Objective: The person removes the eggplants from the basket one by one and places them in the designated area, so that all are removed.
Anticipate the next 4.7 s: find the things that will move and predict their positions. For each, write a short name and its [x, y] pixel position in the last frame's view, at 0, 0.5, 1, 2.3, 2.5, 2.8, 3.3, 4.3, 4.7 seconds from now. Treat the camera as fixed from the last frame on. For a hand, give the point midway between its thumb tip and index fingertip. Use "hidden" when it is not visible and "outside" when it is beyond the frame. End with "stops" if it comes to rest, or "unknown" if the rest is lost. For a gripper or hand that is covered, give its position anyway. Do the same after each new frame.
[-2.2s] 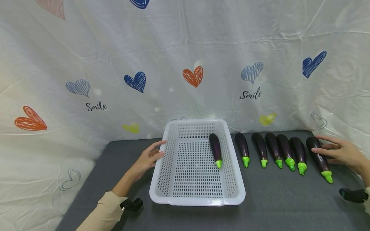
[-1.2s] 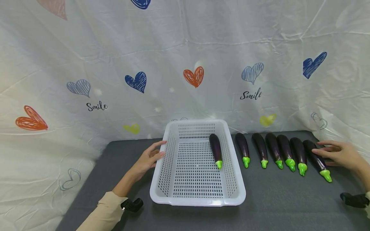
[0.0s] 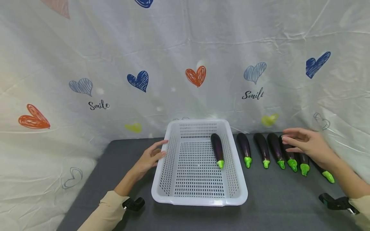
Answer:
right hand: [284, 137] [269, 137] [255, 134] [222, 118] [217, 120] [212, 122] [208, 122] [204, 124] [204, 123]

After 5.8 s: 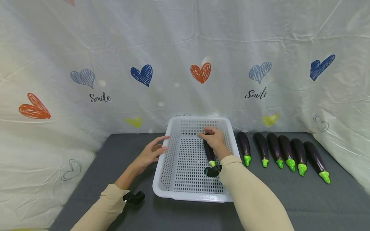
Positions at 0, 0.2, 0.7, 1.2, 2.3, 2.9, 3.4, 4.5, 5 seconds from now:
purple eggplant with green stem: [209, 151] [208, 151] [206, 152] [207, 151] [203, 147] [203, 141] [205, 134] [211, 132] [213, 132]
right hand: [200, 132] [199, 134] [198, 135] [201, 136] [197, 130] [198, 122] [200, 115] [205, 118] [207, 117]

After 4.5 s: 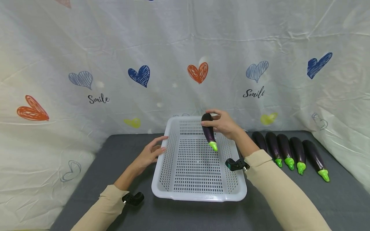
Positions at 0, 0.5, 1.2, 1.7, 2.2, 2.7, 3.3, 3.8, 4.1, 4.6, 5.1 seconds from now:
purple eggplant with green stem: [209, 132] [210, 131] [217, 134] [225, 134] [232, 136] [244, 139] [258, 142] [262, 152] [262, 163] [262, 176] [260, 182]
right hand: [204, 117] [205, 117] [212, 118] [220, 118] [227, 120] [241, 122] [256, 125] [260, 135] [259, 146] [259, 159] [258, 164]

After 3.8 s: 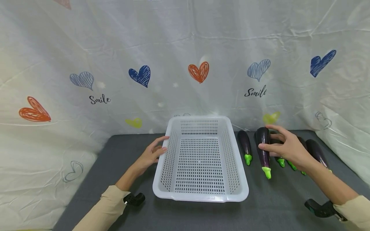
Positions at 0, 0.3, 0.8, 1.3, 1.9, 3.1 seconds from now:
purple eggplant with green stem: [264, 152] [264, 163] [264, 176] [263, 183] stops
right hand: [263, 135] [262, 145] [262, 159] [260, 164] [257, 165] [258, 167]

